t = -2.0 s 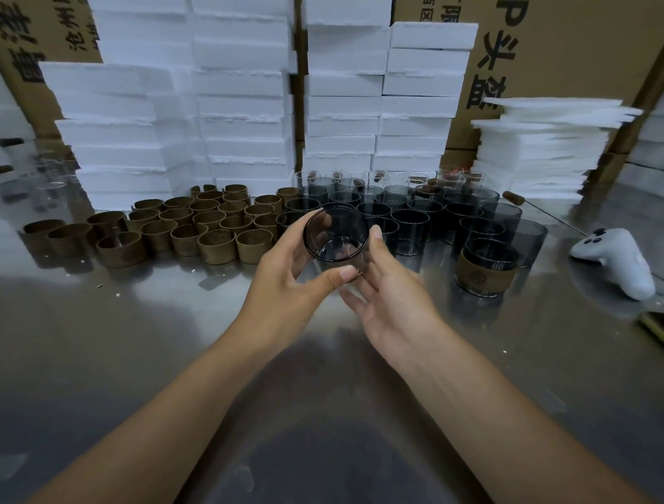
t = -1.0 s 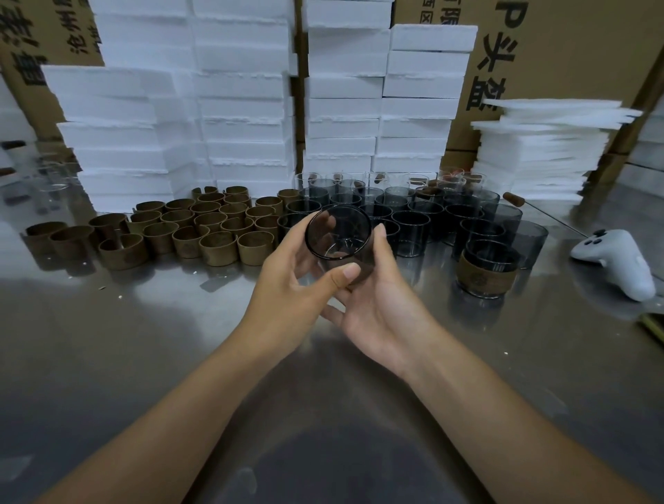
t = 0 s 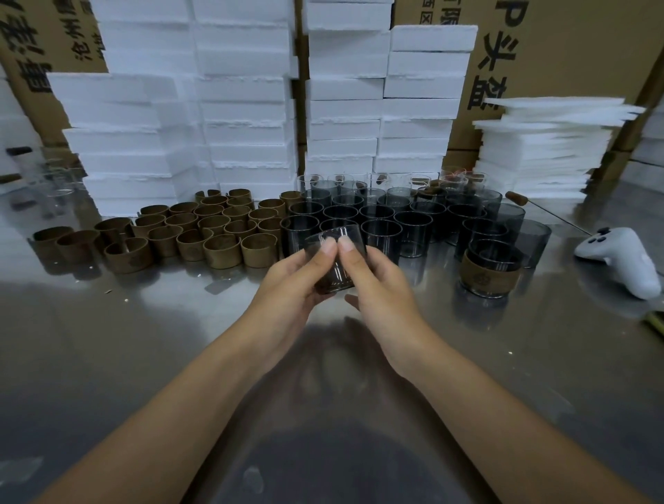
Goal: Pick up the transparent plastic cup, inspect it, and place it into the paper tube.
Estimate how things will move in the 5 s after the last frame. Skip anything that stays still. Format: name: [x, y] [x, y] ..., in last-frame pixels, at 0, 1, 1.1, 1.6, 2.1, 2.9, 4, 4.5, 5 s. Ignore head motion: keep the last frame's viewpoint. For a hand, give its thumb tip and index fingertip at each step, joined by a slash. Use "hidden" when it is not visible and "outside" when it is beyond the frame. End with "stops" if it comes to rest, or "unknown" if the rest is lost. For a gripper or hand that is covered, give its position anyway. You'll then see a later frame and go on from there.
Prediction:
smoky transparent cup: [335, 260] [337, 248] [341, 245] [341, 251] [339, 244] [338, 248] [340, 246] [336, 252] [355, 242]
left hand: [340, 244]/[359, 247] [320, 234]/[351, 243] [322, 237]/[340, 241] [326, 250]/[334, 241] [319, 245]/[342, 237] [317, 244]/[344, 242] [325, 240]/[343, 233] [333, 257]/[348, 264] [275, 235]/[280, 225]
right hand: [338, 238]/[325, 247] [355, 233]/[319, 254] [357, 232]/[327, 237] [356, 237]/[349, 217] [363, 227]/[330, 237] [359, 240]/[340, 236] [363, 226]/[349, 211] [362, 225]/[335, 247] [357, 241]/[347, 251]

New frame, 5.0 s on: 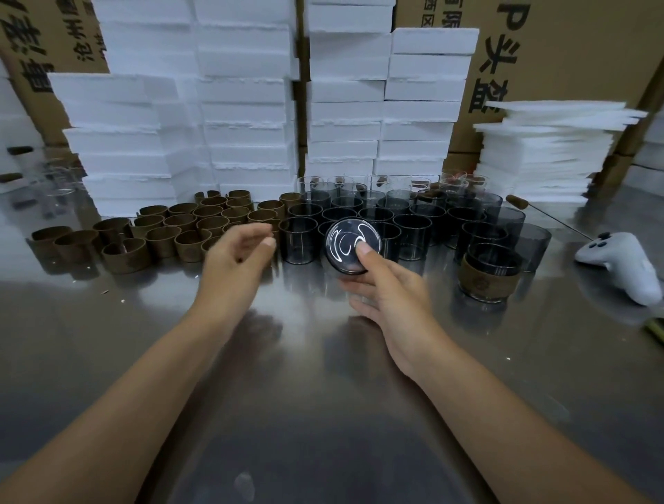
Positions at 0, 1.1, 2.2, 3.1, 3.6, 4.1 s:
smoky transparent cup: [353, 245] [350, 260] [351, 259] [357, 253] [357, 256] [345, 247]
brown paper tube: [256, 249] [318, 221] [350, 245] [356, 245] [358, 249] [345, 242]
left hand: [272, 237]/[278, 227] [318, 239]/[322, 233] [350, 270]/[337, 206] [353, 254]/[350, 228] [335, 250]/[345, 240] [326, 251]/[327, 238]
right hand: [355, 244]/[345, 254] [351, 250]/[350, 259] [367, 229]/[347, 225] [361, 243]/[351, 226] [366, 240]/[352, 239] [384, 228]/[334, 242]

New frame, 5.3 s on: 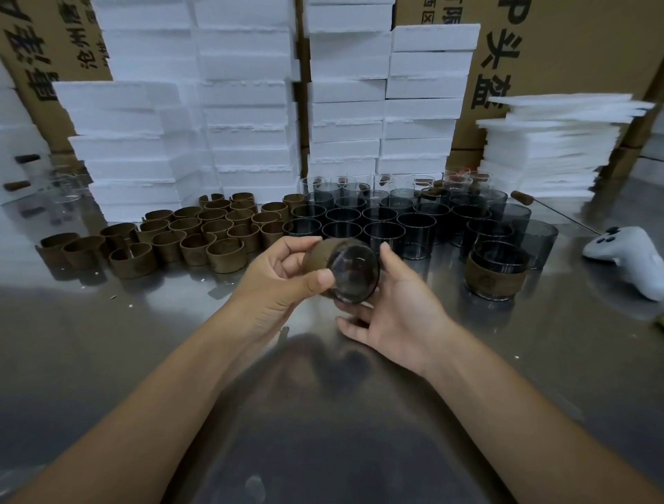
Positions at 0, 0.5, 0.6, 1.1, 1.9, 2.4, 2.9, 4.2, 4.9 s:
smoky transparent cup: [345, 269] [355, 244] [348, 248] [388, 274] [451, 261] [457, 262] stops
brown paper tube: [332, 266] [355, 242] [347, 248] [388, 283] [449, 270] [456, 271] stops
smoky transparent cup: [384, 241] [384, 241] [384, 241] [384, 241] [384, 241] [384, 241] [386, 256] [357, 264] [330, 272]
smoky cup with brown sleeve: [496, 270] [496, 270] [496, 270] [496, 270] [508, 272] stops
left hand: [337, 284]/[327, 243] [327, 252]/[337, 234] [324, 255]/[332, 234] [339, 274]/[341, 252] [316, 265]/[327, 250] [318, 267]/[330, 254] [325, 273]/[337, 262] [331, 260]/[343, 229] [303, 232]/[331, 224]
right hand: [375, 242]/[332, 258] [376, 239]/[359, 226] [366, 245]/[361, 227] [351, 270]/[388, 233] [443, 262]/[457, 225] [374, 279]/[382, 222] [381, 277]/[388, 240] [334, 261]/[375, 233] [311, 279]/[339, 237]

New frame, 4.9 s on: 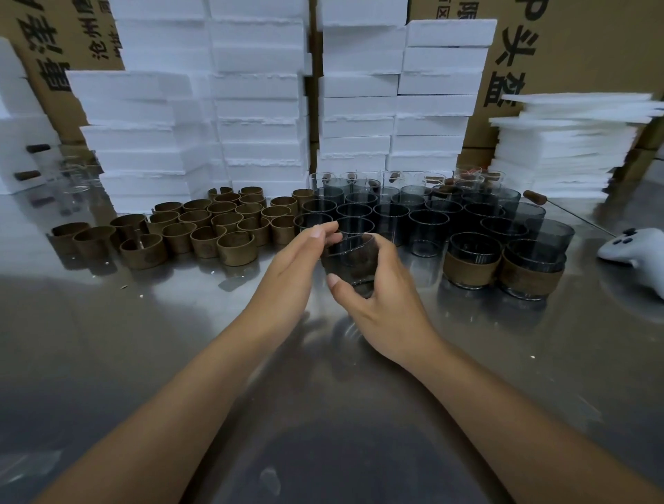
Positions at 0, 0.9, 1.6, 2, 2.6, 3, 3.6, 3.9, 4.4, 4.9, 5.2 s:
smoky transparent cup: [351, 264] [368, 258] [368, 256] [356, 262] [371, 256] [375, 254] [344, 250] [339, 243] [351, 248] stops
left hand: [318, 225]/[346, 218] [348, 228]/[383, 223] [333, 233]/[355, 221] [342, 228]/[364, 210] [344, 226]/[370, 226] [334, 236]/[357, 226] [364, 262]/[333, 210] [360, 261]/[327, 205] [376, 272]/[344, 210] [370, 269]/[345, 209] [365, 276]/[343, 210]
right hand: [324, 273]/[352, 232] [341, 264]/[365, 242] [340, 260]/[367, 236] [318, 280]/[348, 234] [337, 261]/[373, 241] [341, 257]/[378, 236] [317, 290]/[350, 218] [378, 251]/[369, 239] [371, 238]/[351, 246] [379, 229]/[323, 246] [374, 236]/[336, 251]

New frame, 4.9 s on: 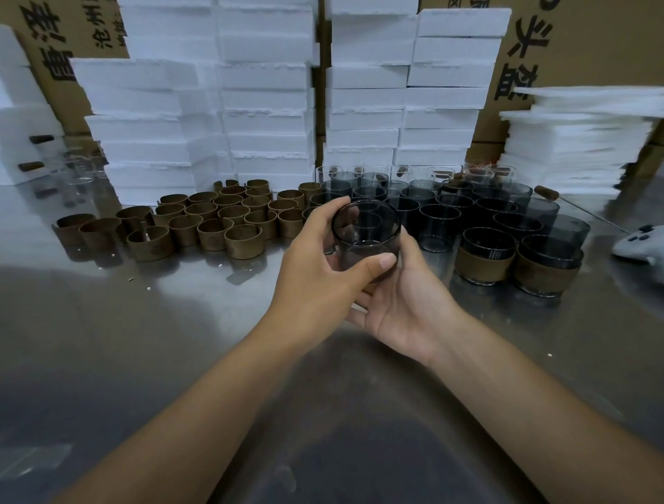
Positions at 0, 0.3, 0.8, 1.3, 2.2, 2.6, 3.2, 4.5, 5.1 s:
smoky transparent cup: [366, 237] [363, 240] [371, 243] [370, 233] [360, 243] [347, 251] [354, 244] [363, 244] [362, 236]
left hand: [384, 263]/[359, 201] [378, 270]/[357, 203] [388, 276]/[365, 204] [385, 263]/[364, 197] [381, 264]/[355, 204] [355, 234]/[363, 235] [341, 221]/[369, 231] [353, 241]/[365, 242] [341, 227]/[369, 243]
right hand: [392, 223]/[335, 239] [386, 230]/[348, 245] [382, 240]/[370, 234] [391, 222]/[342, 226] [383, 234]/[356, 242] [363, 227]/[337, 245] [368, 229]/[336, 237] [370, 234]/[352, 228] [382, 220]/[341, 238]

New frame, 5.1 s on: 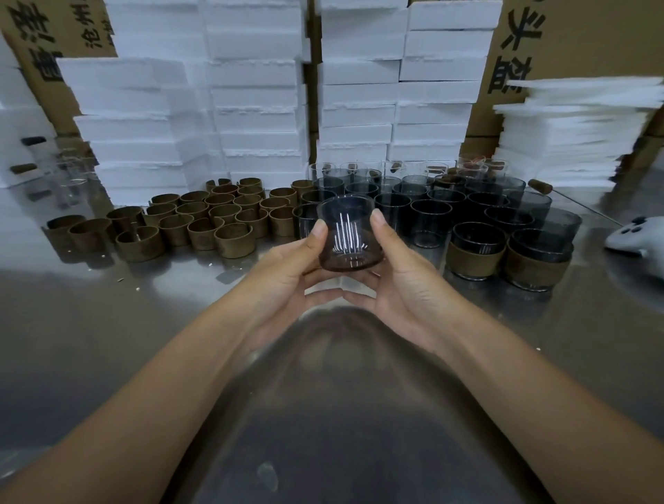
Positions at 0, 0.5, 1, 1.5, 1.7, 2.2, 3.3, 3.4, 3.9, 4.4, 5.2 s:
smoky transparent cup: [349, 233] [345, 242] [349, 236] [348, 242] [348, 236] [353, 235] [350, 228] [359, 225] [358, 234] [362, 233] [360, 247]
brown paper tube: [234, 239] [234, 239] [234, 239] [234, 239] [234, 239] [234, 239] [234, 239] [234, 239] [234, 239] [249, 231] [356, 224]
left hand: [325, 224]/[357, 239] [340, 243]/[348, 242] [332, 236]/[354, 241] [342, 242]/[349, 240] [331, 233]/[352, 239] [355, 236]/[351, 220] [345, 237]/[357, 255] [330, 221]/[346, 247] [254, 259]/[241, 225] [269, 233]/[269, 238] [367, 245]/[339, 183]
right hand: [367, 216]/[329, 234] [345, 233]/[341, 226] [371, 218]/[342, 222] [352, 228]/[349, 221] [364, 226]/[341, 225] [378, 215]/[352, 226] [355, 238]/[345, 231] [362, 235]/[349, 235] [365, 239]/[353, 237] [360, 235]/[357, 238] [371, 218]/[353, 216]

